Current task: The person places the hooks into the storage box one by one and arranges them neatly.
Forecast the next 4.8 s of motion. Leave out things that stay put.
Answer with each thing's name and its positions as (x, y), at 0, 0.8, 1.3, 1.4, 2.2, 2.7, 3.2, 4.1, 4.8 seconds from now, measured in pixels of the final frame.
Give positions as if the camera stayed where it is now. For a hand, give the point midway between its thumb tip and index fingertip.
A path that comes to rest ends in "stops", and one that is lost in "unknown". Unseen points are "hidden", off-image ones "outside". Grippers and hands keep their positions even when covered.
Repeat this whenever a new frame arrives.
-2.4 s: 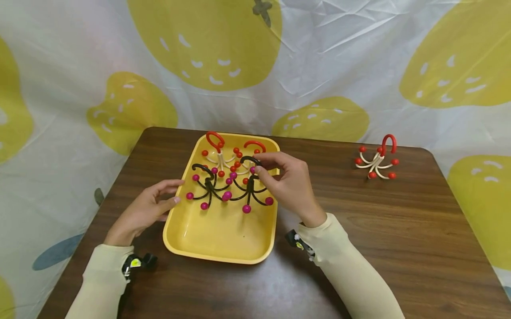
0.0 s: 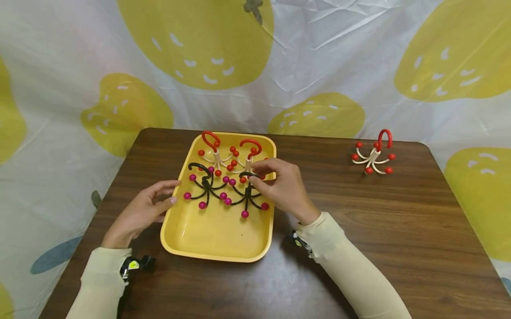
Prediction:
right hand: (254, 173) (275, 155) (301, 145) (306, 142) (347, 130) (376, 125) (384, 132) stops

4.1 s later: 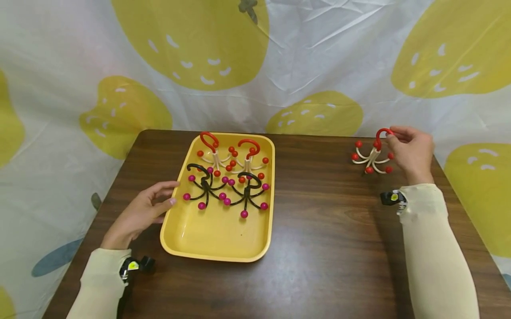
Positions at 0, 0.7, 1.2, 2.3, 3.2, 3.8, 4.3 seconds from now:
white multi-prong hook with red top and ball tips: (373, 156) (372, 157) (361, 158) (328, 177) (291, 204) (267, 213) (241, 219)
right hand: (385, 133) (384, 132) (374, 131) (338, 149) (295, 177) (267, 189) (238, 194)

